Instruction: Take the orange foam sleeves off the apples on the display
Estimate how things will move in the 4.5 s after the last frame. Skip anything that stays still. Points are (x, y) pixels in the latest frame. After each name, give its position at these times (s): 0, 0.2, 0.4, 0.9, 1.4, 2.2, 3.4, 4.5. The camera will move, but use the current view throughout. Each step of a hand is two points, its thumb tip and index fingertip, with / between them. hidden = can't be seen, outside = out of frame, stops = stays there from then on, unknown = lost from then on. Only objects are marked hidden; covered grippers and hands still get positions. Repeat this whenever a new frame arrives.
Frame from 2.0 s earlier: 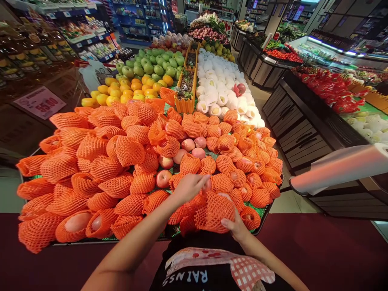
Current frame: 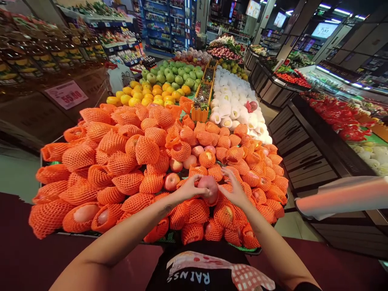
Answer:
dark red apple: (208, 189) (213, 198) (212, 210) (214, 212) (214, 213) (215, 216) (219, 228) hidden
orange foam sleeve: hidden hidden hidden (184, 145) (230, 233) (214, 215) (217, 231) (228, 159)
left hand: (208, 191)/(206, 180) (215, 197)/(213, 193) (210, 170)/(208, 170) (187, 155)/(185, 156) (215, 214)/(217, 214) (203, 202)/(202, 204) (205, 211)/(210, 209) (226, 169)/(223, 154)
right hand: (219, 186)/(220, 169) (212, 212)/(212, 187) (211, 220)/(208, 199) (210, 229)/(213, 197) (242, 214)/(229, 210) (223, 200)/(221, 205) (225, 216)/(220, 212) (227, 239)/(226, 223)

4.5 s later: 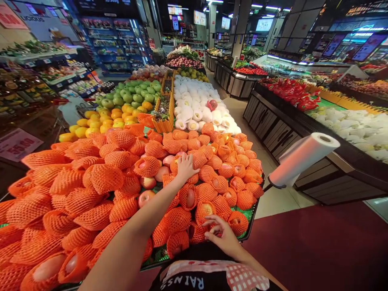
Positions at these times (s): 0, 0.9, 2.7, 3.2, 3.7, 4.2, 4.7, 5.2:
apple in an orange foam sleeve: (147, 167) (156, 153) (155, 149) stops
pale pink-yellow apple: (169, 161) hidden hidden (170, 158) (172, 177) (177, 191) stops
left hand: (199, 169)/(193, 155) (166, 159)/(156, 150) (173, 160)/(175, 156) (171, 162)/(174, 156) (175, 184)/(170, 167) (176, 193)/(175, 182) (166, 227)/(163, 209) (167, 263)/(161, 248)
right hand: (204, 234)/(204, 219) (199, 228)/(199, 221) (200, 216)/(199, 215) (201, 218)/(200, 215) (199, 220)/(198, 219) (198, 221)/(198, 219) (196, 239)/(196, 237) (201, 252)/(198, 252)

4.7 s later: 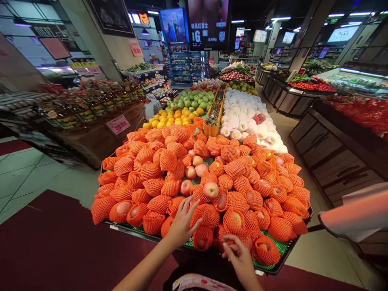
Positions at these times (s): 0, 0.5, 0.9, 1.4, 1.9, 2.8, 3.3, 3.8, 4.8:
orange foam sleeve: hidden hidden hidden hidden hidden (140, 217) (161, 249) (147, 248) (210, 190)
left hand: (199, 217)/(201, 200) (194, 248)/(192, 233) (164, 245)/(165, 247) (94, 243)/(103, 233) (103, 223)/(109, 217) (136, 208)/(143, 211) (157, 227)/(163, 226) (149, 233)/(163, 228) (207, 179)/(207, 184)
right hand: (224, 240)/(221, 239) (225, 256)/(221, 255) (202, 247)/(200, 245) (109, 286)/(108, 276) (165, 186)/(168, 184) (148, 225)/(144, 223) (164, 257)/(170, 254) unknown

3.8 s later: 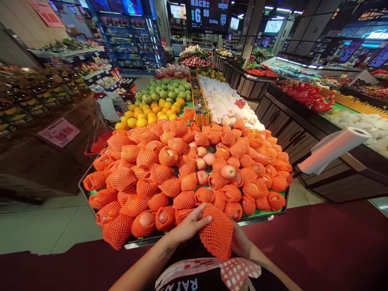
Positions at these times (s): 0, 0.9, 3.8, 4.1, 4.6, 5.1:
orange foam sleeve: (216, 231) (228, 173) hidden hidden hidden hidden
orange foam sleeve: hidden hidden (181, 141) (200, 192) (223, 211) (242, 193)
left hand: (214, 218)/(216, 212) (221, 165)/(223, 169) (173, 192)/(179, 190) (192, 192)/(193, 197) (210, 198)/(207, 210) (205, 191)/(204, 195)

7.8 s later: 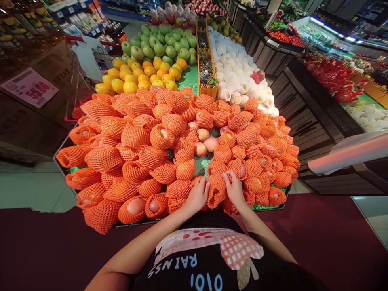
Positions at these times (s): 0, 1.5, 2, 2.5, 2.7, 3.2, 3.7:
orange foam sleeve: (216, 190) (212, 192) (209, 186) (212, 190) (212, 189) (213, 188) (204, 184)
red-yellow apple: hidden (212, 174) (206, 188) (214, 194) (216, 190) hidden hidden
left hand: (209, 182)/(208, 188) (204, 182)/(198, 185) unknown
right hand: (225, 175)/(224, 179) (225, 166)/(222, 169) (217, 165)/(217, 169) (218, 172)/(218, 175) (216, 173)/(217, 175) (216, 185)/(211, 181) (210, 187)/(205, 183)

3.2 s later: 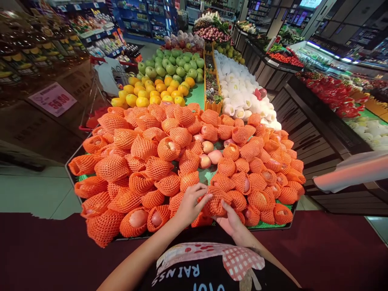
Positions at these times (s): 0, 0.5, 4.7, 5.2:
orange foam sleeve: (217, 203) (208, 198) hidden hidden
pink-red apple: hidden hidden (209, 182) (209, 192)
left hand: (213, 195)/(210, 199) (196, 192)/(197, 195) (211, 192)/(205, 172) (213, 201)/(209, 184)

